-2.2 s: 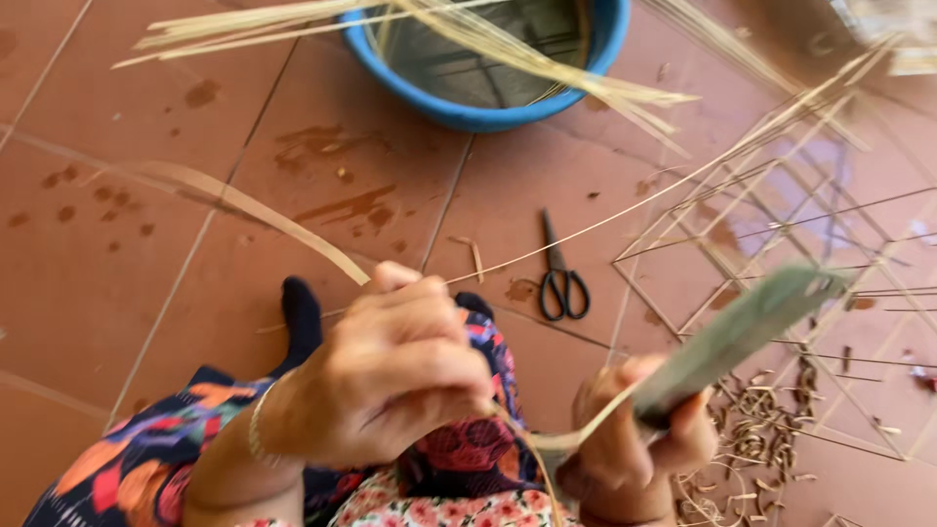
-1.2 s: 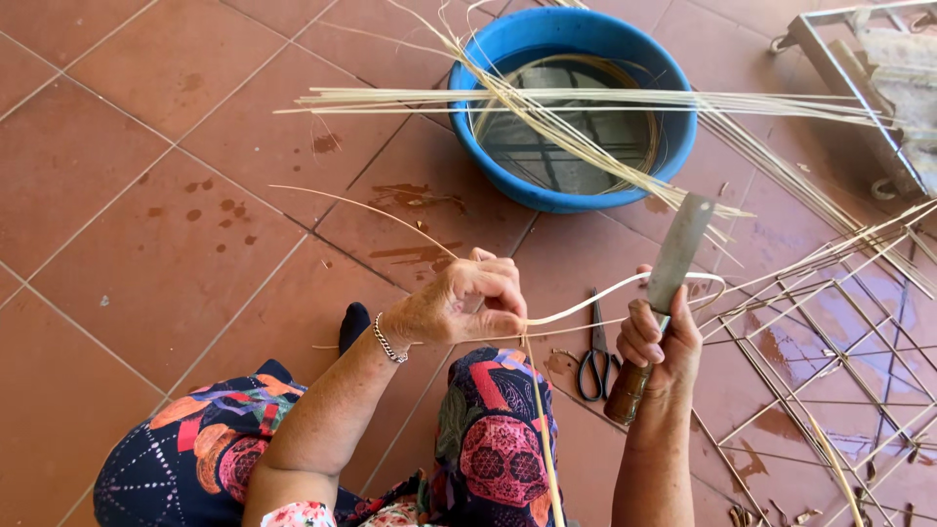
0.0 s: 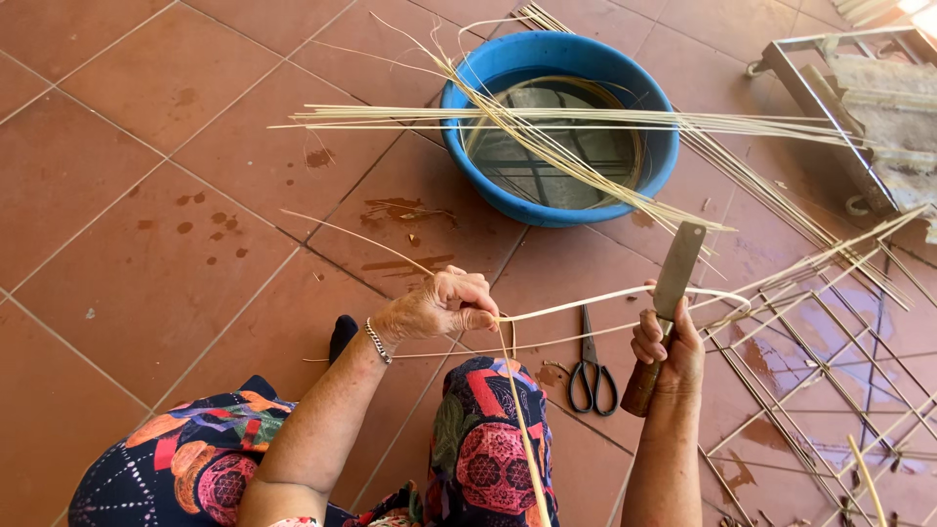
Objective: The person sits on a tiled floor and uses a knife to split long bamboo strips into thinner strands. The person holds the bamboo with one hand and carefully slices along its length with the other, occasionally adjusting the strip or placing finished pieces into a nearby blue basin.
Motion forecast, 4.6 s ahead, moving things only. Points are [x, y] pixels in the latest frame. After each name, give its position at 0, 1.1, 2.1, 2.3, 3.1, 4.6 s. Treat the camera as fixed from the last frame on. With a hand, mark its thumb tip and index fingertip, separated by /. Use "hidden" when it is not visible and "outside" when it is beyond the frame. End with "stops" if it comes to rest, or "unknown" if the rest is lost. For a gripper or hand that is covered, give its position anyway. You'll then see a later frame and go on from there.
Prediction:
broad knife with wooden handle: [665, 310] [587, 317] [590, 319] [593, 323] [569, 314] [578, 433]
long thin bamboo strip: [505, 319] [524, 305] [496, 306] [490, 306] [504, 274] [491, 438]
left hand: [497, 329]/[500, 323] [515, 311]/[517, 309] [483, 307]/[486, 309] [476, 309]/[479, 309] [488, 284]/[490, 286] [490, 428]/[484, 403]
right hand: [688, 300]/[650, 284] [611, 306]/[570, 291] [608, 303]/[579, 296] [610, 306]/[581, 300] [591, 300]/[551, 279] [618, 453]/[537, 445]

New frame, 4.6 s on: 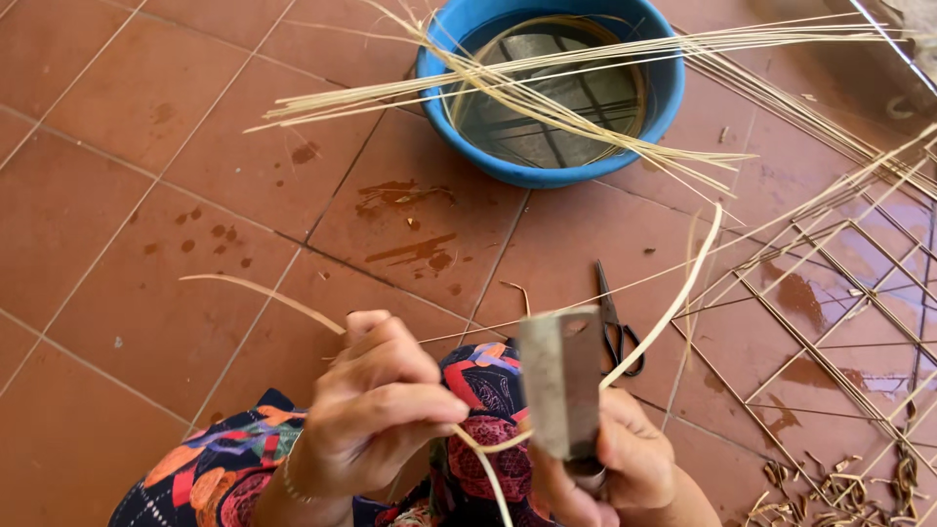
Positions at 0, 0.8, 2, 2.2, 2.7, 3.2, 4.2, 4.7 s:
broad knife with wooden handle: [568, 417] [603, 328] [602, 280] [592, 288] [617, 283] [622, 285] [562, 303] [571, 294]
long thin bamboo strip: [471, 439] [510, 371] [515, 316] [507, 313] [513, 301] [510, 290] [519, 295] [521, 295]
left hand: [461, 433]/[454, 407] [479, 359]/[479, 345] [487, 318]/[483, 310] [485, 320]/[482, 319] [485, 315]/[484, 309] [471, 305]/[477, 310] [508, 304]/[510, 306] [492, 294]/[490, 290]
right hand: [611, 434]/[528, 435] [637, 330]/[569, 311] [621, 264]/[581, 264] [615, 267]/[582, 271] [638, 260]/[614, 287] [639, 263]/[614, 272] [578, 279]/[535, 279] [590, 274]/[545, 274]

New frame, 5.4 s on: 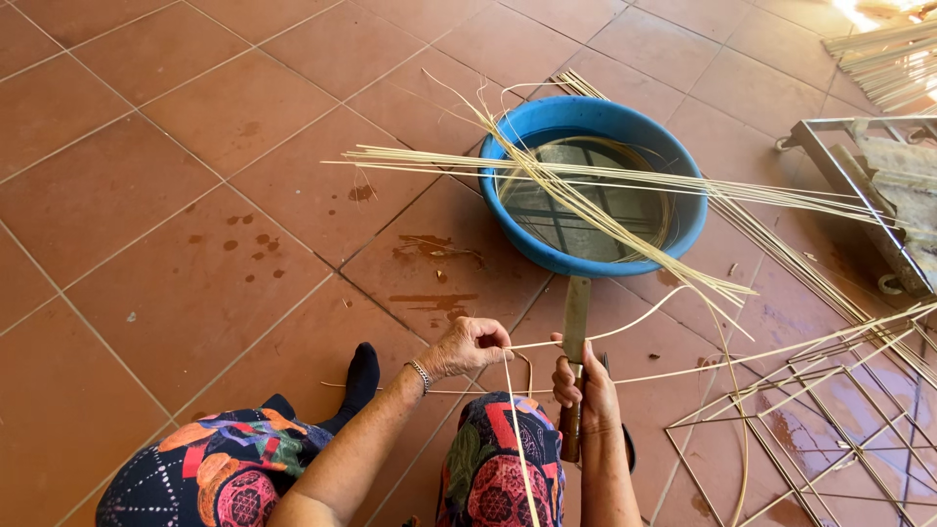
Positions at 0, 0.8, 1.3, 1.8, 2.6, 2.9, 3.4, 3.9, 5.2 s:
broad knife with wooden handle: [574, 362] [580, 364] [584, 372] [587, 367] [571, 348] [554, 345] [550, 416] [551, 445] [546, 445]
long thin bamboo strip: [527, 346] [530, 349] [531, 352] [533, 348] [524, 342] [605, 324] [619, 264] [560, 260] [354, 217]
left hand: [511, 357]/[504, 352] [510, 359]/[505, 353] [502, 361]/[495, 357] [498, 347]/[493, 347] [459, 316]/[458, 310] [468, 357]/[469, 363] [470, 314]/[472, 312] [357, 266]/[350, 262] [81, 233]/[94, 237]
right hand: [591, 342]/[557, 334] [596, 346]/[566, 341] [600, 354]/[571, 348] [600, 356]/[575, 350] [587, 344]/[559, 337] [566, 339]/[534, 329] [543, 428]/[555, 415] [540, 456]/[563, 442] [560, 383]/[568, 379]

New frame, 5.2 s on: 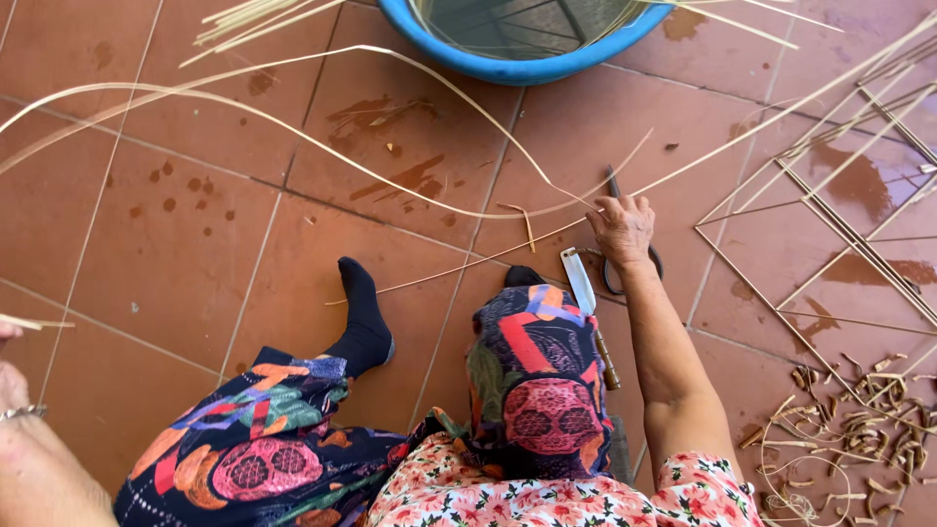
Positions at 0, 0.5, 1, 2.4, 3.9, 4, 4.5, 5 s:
long thin bamboo strip: [271, 117] [274, 113] [289, 96] outside hidden hidden hidden hidden
long thin bamboo strip: [676, 173] [676, 173] [676, 173] [676, 173] [535, 185] [464, 196] [301, 228] [285, 256]
left hand: outside/[10, 275] [13, 293]/[27, 289] [18, 328]/[28, 333] [364, 106]/[367, 93] [344, 231]/[354, 231] [254, 231]/[258, 232] [402, 218]/[405, 207] [540, 222]/[544, 217]
right hand: [587, 213]/[595, 205] [535, 218]/[544, 184] [552, 201]/[552, 202] outside [614, 258]/[633, 236] [618, 258]/[637, 236] [582, 318]/[603, 302] [578, 334]/[602, 295]

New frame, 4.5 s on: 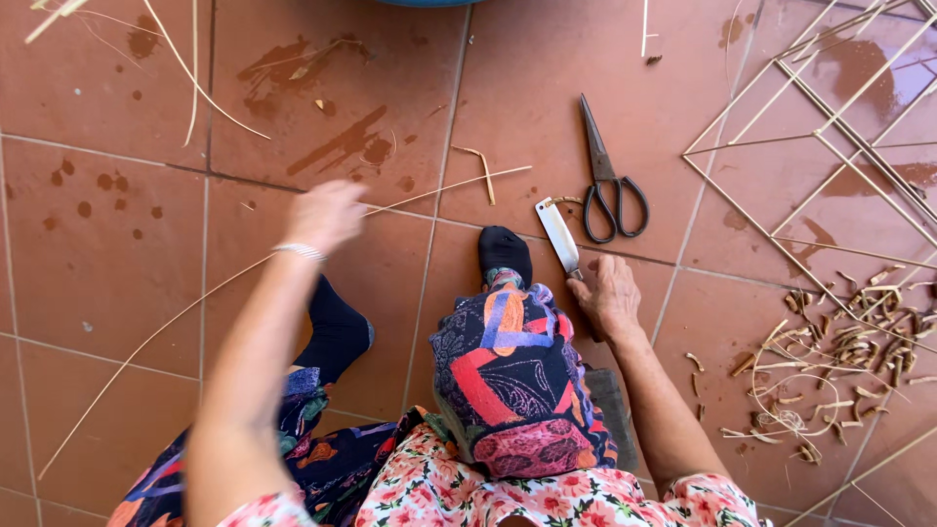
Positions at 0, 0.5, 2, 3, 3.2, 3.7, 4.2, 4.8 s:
broad knife with wooden handle: [571, 266] [571, 270] [635, 354] [631, 355] [632, 367] [617, 366] [610, 349] [604, 337]
long thin bamboo strip: [242, 272] [237, 271] [215, 302] [222, 300] [219, 297] [210, 300] [196, 309] [188, 336]
left hand: [360, 205]/[361, 190] [518, 182]/[522, 175] [549, 289]/[541, 285] [549, 296]/[544, 294] [552, 300]/[544, 299] [547, 297]/[540, 298] [547, 281]/[536, 274] [539, 270]/[521, 272]
right hand: [572, 284]/[594, 267] [569, 297]/[592, 255] [646, 313]/[567, 264] [641, 320]/[560, 282] [643, 330]/[556, 291] [632, 327]/[560, 293] [625, 293]/[552, 271] [626, 285]/[543, 263]

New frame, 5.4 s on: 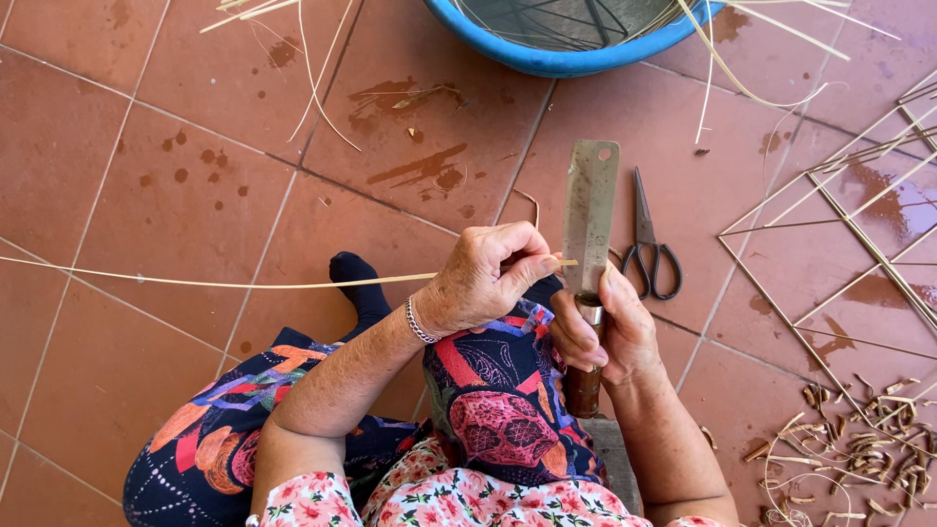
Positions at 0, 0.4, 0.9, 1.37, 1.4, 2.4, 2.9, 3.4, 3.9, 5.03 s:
broad knife with wooden handle: [587, 278] [592, 263] [602, 259] [600, 255] [602, 251] [607, 236] [680, 204] [738, 172] [549, 193] [559, 170]
long thin bamboo strip: [278, 287] [276, 288] [274, 277] [283, 288] [283, 289] [273, 278] [370, 274] [374, 283] [395, 280] [374, 278]
left hand: [555, 263]/[541, 261] [556, 250]/[548, 246] [561, 248]/[548, 247] [577, 232]/[568, 232] [580, 230]/[571, 230] [554, 224]/[548, 237] [378, 205]/[375, 223] [245, 175]/[251, 201] [341, 185]/[340, 211] [482, 159]/[482, 156]
right hand: [618, 275]/[562, 260] [622, 257]/[572, 242] [630, 261]/[569, 242] [626, 243]/[588, 240] [627, 239]/[590, 238] [643, 230]/[596, 217] [717, 184]/[660, 180] [784, 164]/[721, 153] [562, 180]/[539, 168] [587, 155]/[549, 159]

